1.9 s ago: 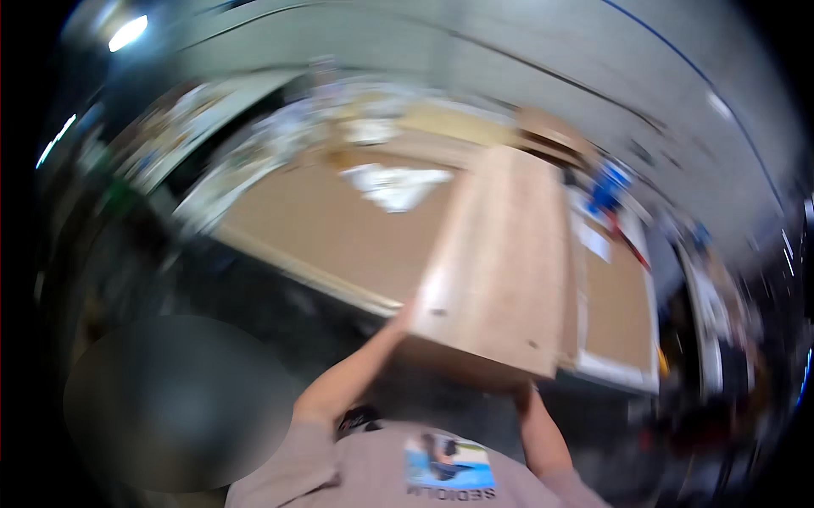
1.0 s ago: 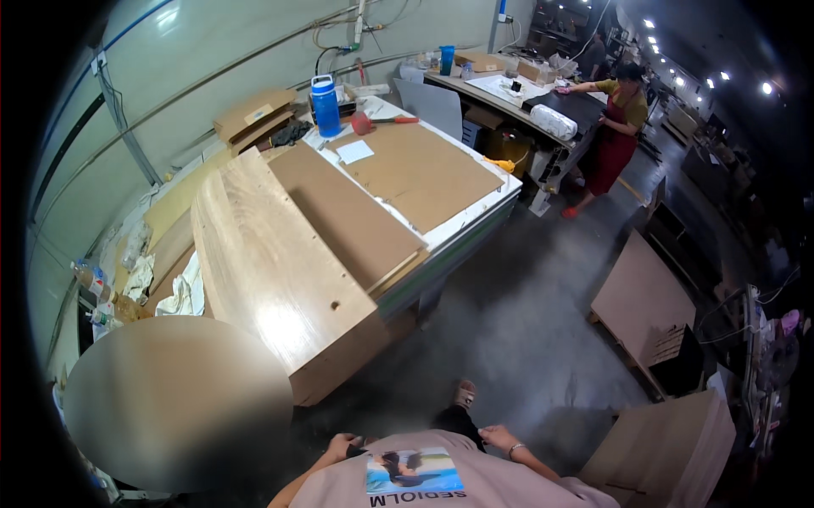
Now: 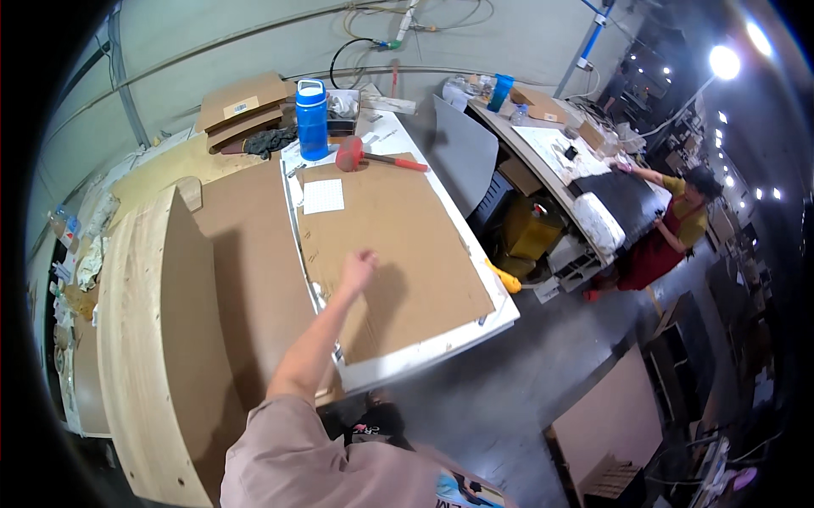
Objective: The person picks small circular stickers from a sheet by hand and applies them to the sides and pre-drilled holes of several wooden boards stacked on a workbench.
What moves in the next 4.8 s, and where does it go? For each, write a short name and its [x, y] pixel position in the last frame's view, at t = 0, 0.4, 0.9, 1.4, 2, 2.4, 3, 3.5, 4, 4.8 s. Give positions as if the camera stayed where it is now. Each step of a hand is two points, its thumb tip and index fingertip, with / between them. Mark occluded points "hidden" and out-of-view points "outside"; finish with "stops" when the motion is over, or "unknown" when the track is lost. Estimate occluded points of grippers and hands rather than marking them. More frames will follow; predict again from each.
white sticker sheet: [323, 196] [328, 193] [381, 249] [411, 404] [390, 482] [336, 476] [275, 471] [264, 473] stops
left hand: [375, 254]/[375, 253] [320, 210]/[306, 201] [349, 258]/[350, 255] [390, 410]/[357, 407] [386, 474]/[363, 468] [332, 477]/[303, 473] [273, 482]/[258, 480] [266, 487]/[256, 488] [263, 481]/[260, 482] [254, 477]/[252, 476]
right hand: [466, 487]/[468, 486] [511, 445]/[513, 444] [474, 293]/[465, 278] [394, 383]/[392, 386] [370, 454]/[343, 439] [319, 453]/[307, 449] [273, 463]/[256, 459] [263, 458]/[254, 455] [265, 460]/[256, 457] [255, 457]/[251, 455]

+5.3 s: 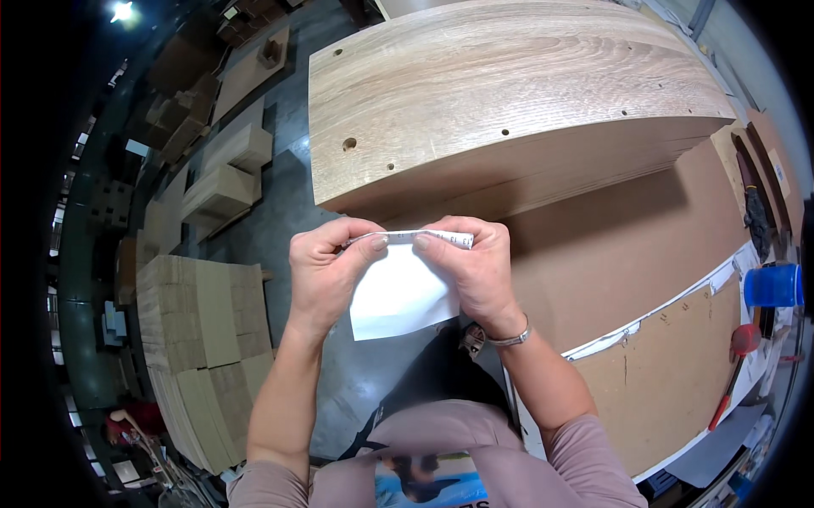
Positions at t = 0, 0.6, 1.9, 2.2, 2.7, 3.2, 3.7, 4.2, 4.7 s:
white sticker sheet: [404, 284] [417, 286] [423, 300] [424, 301] [420, 287] [438, 261] [434, 265] [437, 269] [441, 269]
left hand: [385, 239]/[385, 236] [373, 245]/[378, 234] [338, 207]/[333, 211] [339, 204]/[329, 215] [328, 213]/[322, 219] [339, 212]/[336, 212] [346, 212]/[341, 212] [345, 207]/[341, 214] [339, 205]/[314, 229]
right hand: [416, 244]/[415, 237] [426, 243]/[425, 240] [432, 259]/[434, 256] [434, 262]/[435, 259] [433, 266]/[430, 255] [429, 233]/[431, 230] [431, 237]/[432, 238] [430, 240]/[434, 241] [435, 236]/[434, 233]

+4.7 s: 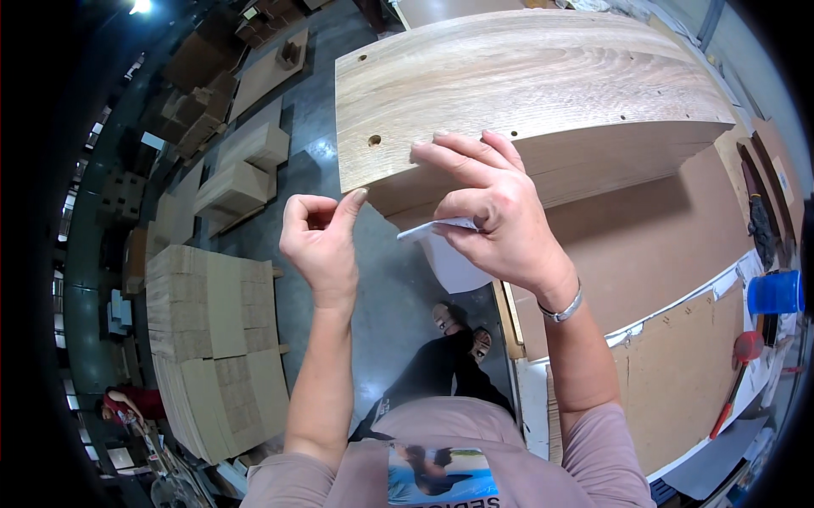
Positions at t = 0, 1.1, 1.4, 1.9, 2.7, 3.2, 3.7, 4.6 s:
white sticker sheet: [452, 254] [436, 282] [444, 272] [441, 281] [447, 294] [453, 306] [458, 312] [484, 213]
small round sticker: hidden hidden hidden hidden [395, 243] [371, 191] [369, 184] [372, 183]
left hand: [359, 194]/[334, 216] [402, 259]/[400, 253] [402, 243]/[402, 235] [405, 254]/[404, 251] [386, 245]/[384, 250] [371, 194]/[369, 196] [371, 182]/[366, 187] [369, 181]/[347, 171]
right hand: [447, 224]/[446, 220] [446, 265]/[444, 239] [450, 241]/[449, 237] [446, 252]/[447, 248] [454, 257]/[456, 254] [464, 271]/[465, 267] [465, 278]/[466, 273] [492, 185]/[490, 180]

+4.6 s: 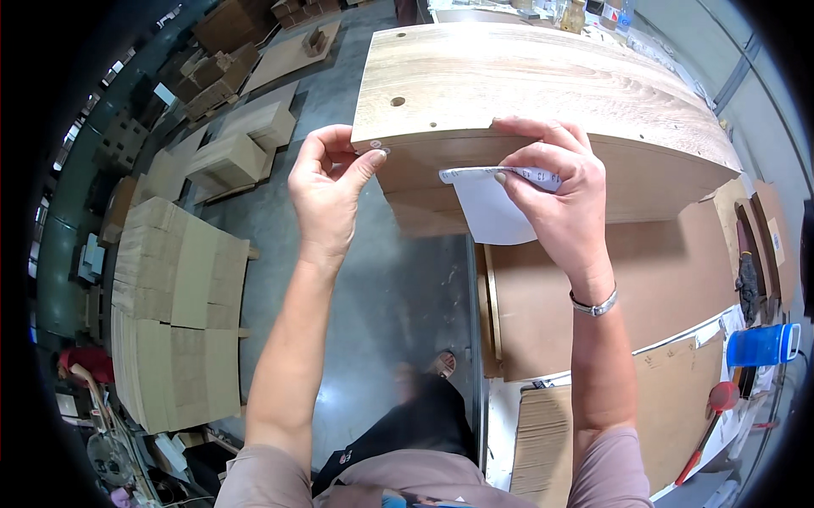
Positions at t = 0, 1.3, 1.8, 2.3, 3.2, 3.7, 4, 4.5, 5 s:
white sticker sheet: [496, 203] [436, 273] [431, 269] [440, 274] [448, 284] [453, 294] [441, 289] [427, 293] [440, 293]
left hand: [381, 150]/[361, 134] [412, 236]/[414, 232] [389, 176]/[384, 176] [386, 168]/[378, 171] [383, 150]/[371, 158] [367, 164]/[350, 179] [405, 214]/[400, 209] [404, 253]/[402, 246] [417, 260]/[416, 255]
right hand: [510, 176]/[509, 170] [441, 235]/[440, 233] [444, 225]/[446, 230] [455, 228]/[455, 232] [471, 240]/[467, 240] [475, 248]/[470, 251] [463, 244]/[458, 247] [446, 261]/[448, 250] [440, 261]/[442, 255]

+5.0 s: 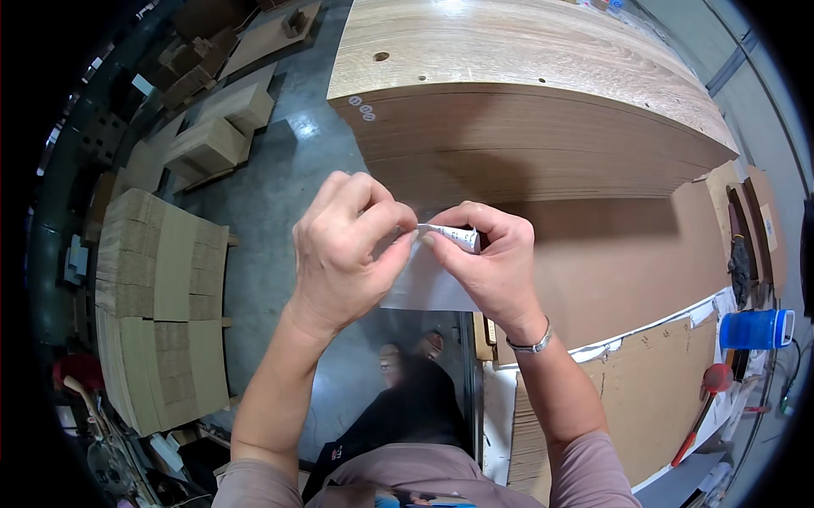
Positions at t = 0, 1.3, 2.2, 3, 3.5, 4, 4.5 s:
left hand: [403, 234]/[403, 228] [375, 137]/[367, 139] [418, 228]/[418, 215] [415, 221]/[412, 220] [373, 144]/[365, 143] [376, 149]/[370, 147] [378, 146]/[373, 145]
right hand: [429, 235]/[431, 228] [446, 220]/[443, 218] [450, 225]/[435, 219] [449, 207]/[437, 222] [458, 207]/[442, 219] unknown

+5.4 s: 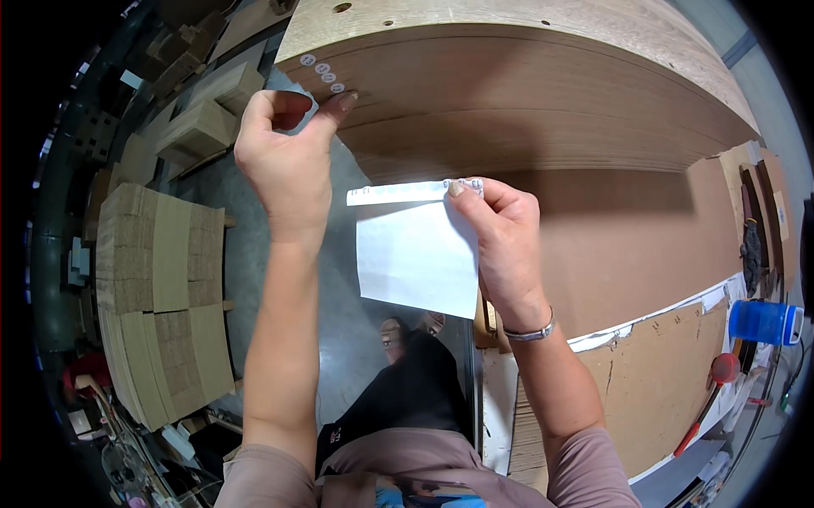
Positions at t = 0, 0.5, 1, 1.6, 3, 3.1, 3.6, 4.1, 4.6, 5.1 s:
white sticker sheet: [416, 246] [417, 264] [404, 292] [421, 232] [412, 242] [410, 243] [413, 254] [413, 252] stops
small round sticker: hidden hidden hidden hidden hidden hidden hidden [411, 227] [347, 90] [371, 56]
left hand: [344, 99]/[312, 110] [383, 245]/[387, 214] [308, 382]/[300, 361] [346, 341]/[346, 337] [400, 215]/[405, 208] [396, 213]/[401, 207] [402, 230]/[400, 230] [403, 222]/[398, 230] [341, 96]/[334, 90] [351, 60]/[349, 53]
right hand: [454, 186]/[438, 201] [442, 227]/[427, 224] [436, 277]/[426, 270] [438, 253]/[440, 235] [427, 238]/[424, 225] [426, 240]/[425, 225] [430, 237]/[432, 225] [431, 234]/[432, 225] [436, 226]/[434, 221] [436, 228]/[432, 222]

